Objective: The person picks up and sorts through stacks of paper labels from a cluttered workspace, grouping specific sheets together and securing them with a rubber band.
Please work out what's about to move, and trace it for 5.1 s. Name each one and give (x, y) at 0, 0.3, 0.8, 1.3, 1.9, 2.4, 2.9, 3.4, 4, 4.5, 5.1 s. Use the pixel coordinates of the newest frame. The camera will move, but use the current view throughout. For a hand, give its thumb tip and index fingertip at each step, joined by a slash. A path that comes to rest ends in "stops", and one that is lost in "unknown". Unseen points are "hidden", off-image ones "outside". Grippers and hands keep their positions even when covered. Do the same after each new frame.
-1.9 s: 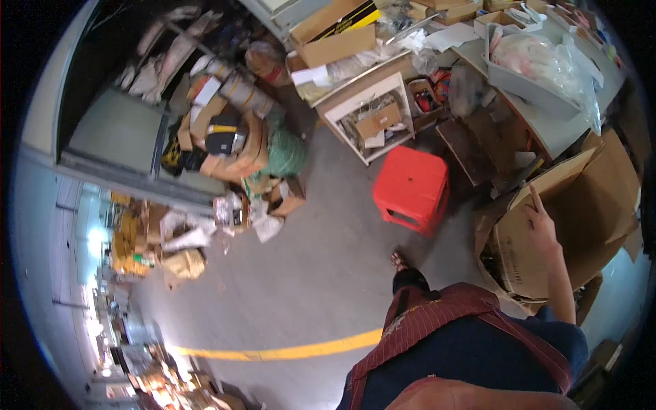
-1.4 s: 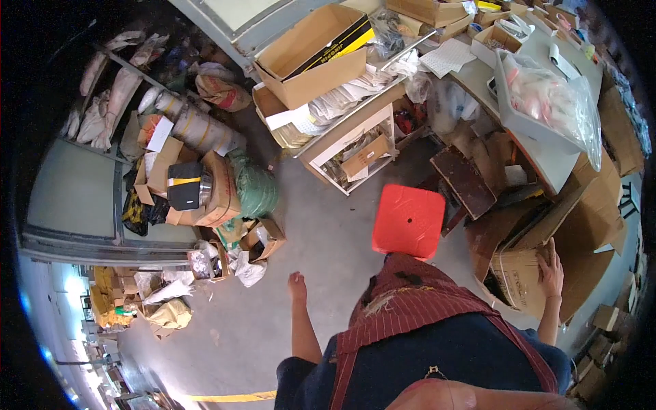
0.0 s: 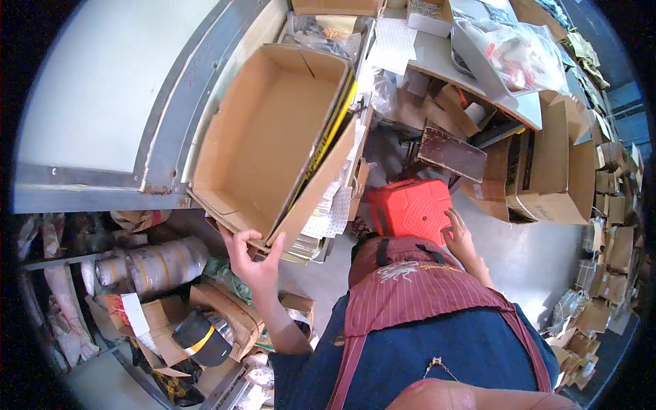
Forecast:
empty cardboard box with black and yellow sides: (272, 138) (342, 164) (396, 176) (443, 185) (448, 206) (475, 165) (477, 156) (452, 198) (449, 207) (451, 206) (462, 202)
brown cardboard box with black parts: (313, 190) (365, 227) (375, 229) (423, 206) stops
left hand: (282, 236)/(258, 238) (329, 270)/(309, 272) (388, 270)/(379, 273) (409, 241)/(401, 224) (389, 258)/(380, 251) (377, 280)/(369, 276) (376, 285)/(374, 285) (368, 282)/(365, 280) (343, 197)/(346, 187) (299, 126)/(301, 118) (319, 147)/(314, 136)
right hand: (446, 230)/(447, 212) (436, 182)/(414, 182) (437, 187)/(426, 180) (476, 196)/(471, 191) (486, 215)/(489, 205) (521, 185)/(515, 180) (520, 190)/(517, 183) (495, 204)/(498, 190) (498, 210)/(498, 192) (490, 227)/(491, 216) (466, 247)/(467, 235)

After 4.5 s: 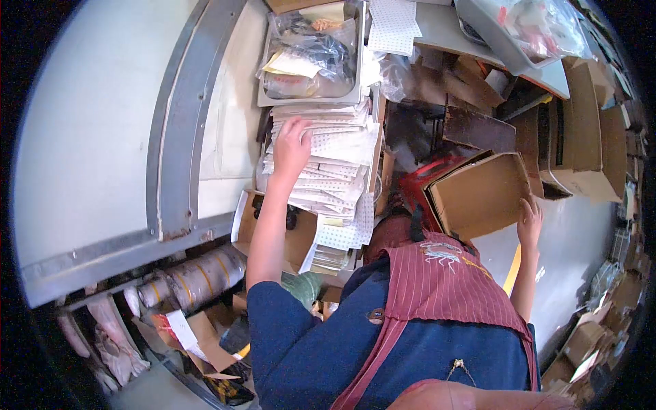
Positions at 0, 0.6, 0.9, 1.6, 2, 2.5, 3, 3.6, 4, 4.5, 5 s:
empty cardboard box with black and yellow sides: (482, 195) (496, 191) stops
white dotted label sheet: (336, 146) (347, 146) (343, 148) (354, 181) (359, 171) (371, 176) (379, 169) (375, 159) (382, 166) (385, 174) (386, 172)
left hand: (308, 134)/(309, 125) (333, 152)/(326, 142) (320, 150)/(323, 146) (332, 196)/(343, 197) (325, 179)/(329, 180) (335, 182)/(339, 182) (330, 180)/(335, 169) (345, 180)/(325, 150) (319, 165)/(324, 155) (319, 169)/(321, 176) (331, 175)/(331, 177)
right hand: (524, 211)/(524, 199) (500, 236)/(501, 222) (486, 208)/(485, 196) (405, 164)/(391, 166) (403, 176)/(390, 161) (403, 177)/(401, 175) (414, 174)/(411, 170) (408, 186)/(408, 154) (423, 188)/(417, 148) (429, 194)/(418, 157) (430, 193)/(418, 158)

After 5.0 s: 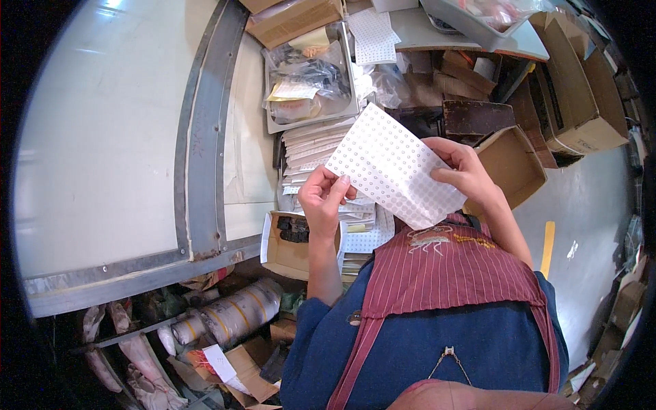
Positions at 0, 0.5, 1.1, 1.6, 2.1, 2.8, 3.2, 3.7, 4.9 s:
white dotted label sheet: (393, 166) (394, 166) (394, 163) (393, 159) (392, 158) (405, 163) (404, 162) (489, 139) (489, 160)
white dotted label sheet: hidden hidden hidden hidden hidden hidden hidden (355, 158) (356, 140)
left hand: (344, 177)/(343, 179) (357, 181)/(358, 178) (368, 184)/(369, 184) (374, 185)/(375, 190) (370, 181)/(370, 186) (385, 188)/(383, 190) (384, 188)/(384, 187) (355, 173)/(353, 173) (329, 155)/(328, 155)
right hand: (437, 175)/(419, 146) (437, 175)/(419, 149) (435, 172)/(419, 145) (431, 170)/(420, 141) (428, 172)/(418, 144) (421, 171)/(420, 136) (433, 167)/(425, 139) (502, 153)/(501, 141) (488, 188)/(486, 181)

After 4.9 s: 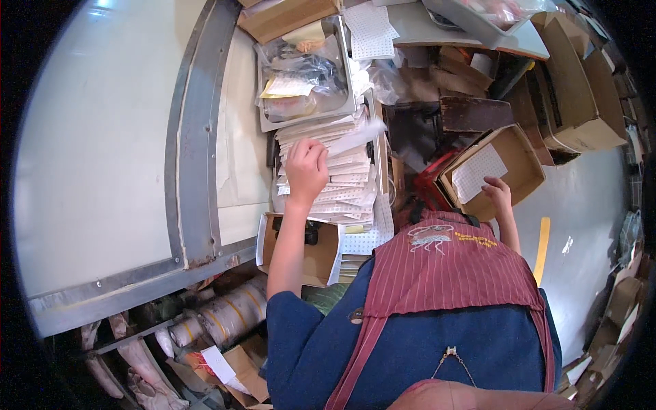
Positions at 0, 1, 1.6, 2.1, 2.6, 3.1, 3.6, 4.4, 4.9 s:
white dotted label sheet: (354, 137) (474, 180) (480, 178) stops
left hand: (326, 153)/(325, 153) (360, 156)/(363, 150) (361, 144)/(358, 142) stops
right hand: (486, 186)/(484, 179) (504, 182)/(500, 168) (506, 174)/(505, 160) (464, 210)/(456, 195) (457, 216)/(457, 195) (456, 217)/(457, 196) (456, 216)/(458, 195) (460, 211)/(469, 194) (464, 208)/(469, 199)

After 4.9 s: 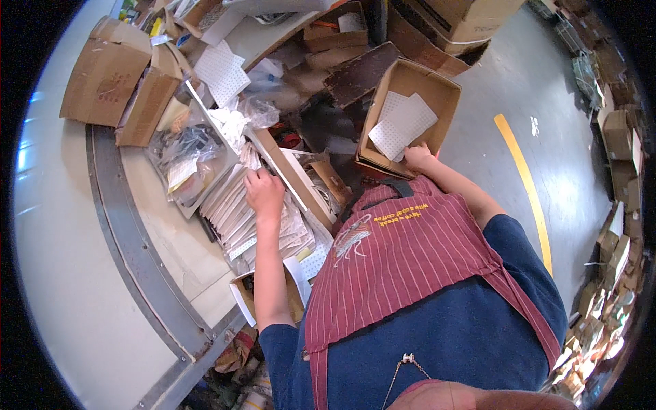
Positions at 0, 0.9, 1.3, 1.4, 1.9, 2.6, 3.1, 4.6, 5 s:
banded bundle of blue-dotted label sheets: hidden hidden hidden hidden hidden hidden (240, 192) (297, 256) (298, 254)
left hand: (271, 177)/(264, 176) (269, 193)/(267, 183) (241, 199)/(250, 188) (240, 197)/(248, 189) (209, 199)/(213, 189) (237, 204)/(230, 198) (230, 197)/(228, 198) (286, 271)/(284, 256) (298, 269)/(292, 255)
right hand: (408, 164)/(408, 152) (317, 148)/(304, 127) (268, 152)/(248, 132) (264, 165)/(244, 158) (243, 168)/(239, 176) (250, 170)/(244, 176) (248, 174)/(244, 179) (283, 187)/(267, 197) (293, 193)/(271, 196)

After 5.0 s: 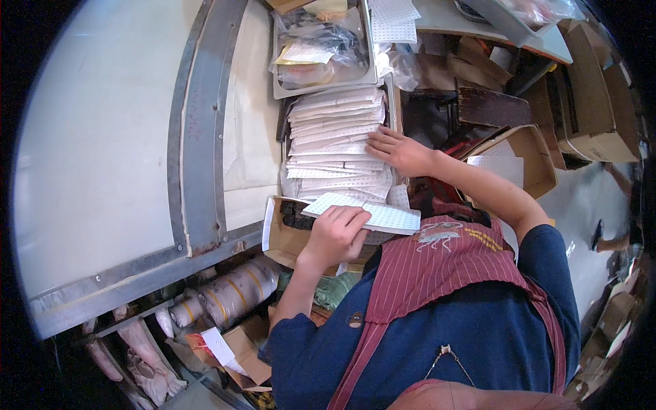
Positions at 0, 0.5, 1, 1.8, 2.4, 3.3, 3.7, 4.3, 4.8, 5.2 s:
left hand: (360, 228)/(366, 213) (351, 172)/(343, 174) (344, 134)/(338, 138) (346, 149)/(357, 139) (341, 146)/(351, 139) (347, 153)/(359, 147) (349, 153)/(358, 149) (349, 133)/(350, 123) (357, 136)/(361, 104) (364, 134)/(363, 104)
right hand: (388, 159)/(368, 147) (386, 131)/(363, 122) (382, 120)/(366, 122) (387, 134)/(372, 131) (388, 154)/(376, 148) (394, 151)/(384, 147) (390, 146)/(380, 140) (381, 147)/(376, 139) (379, 141)/(379, 138) (377, 139)/(376, 136)

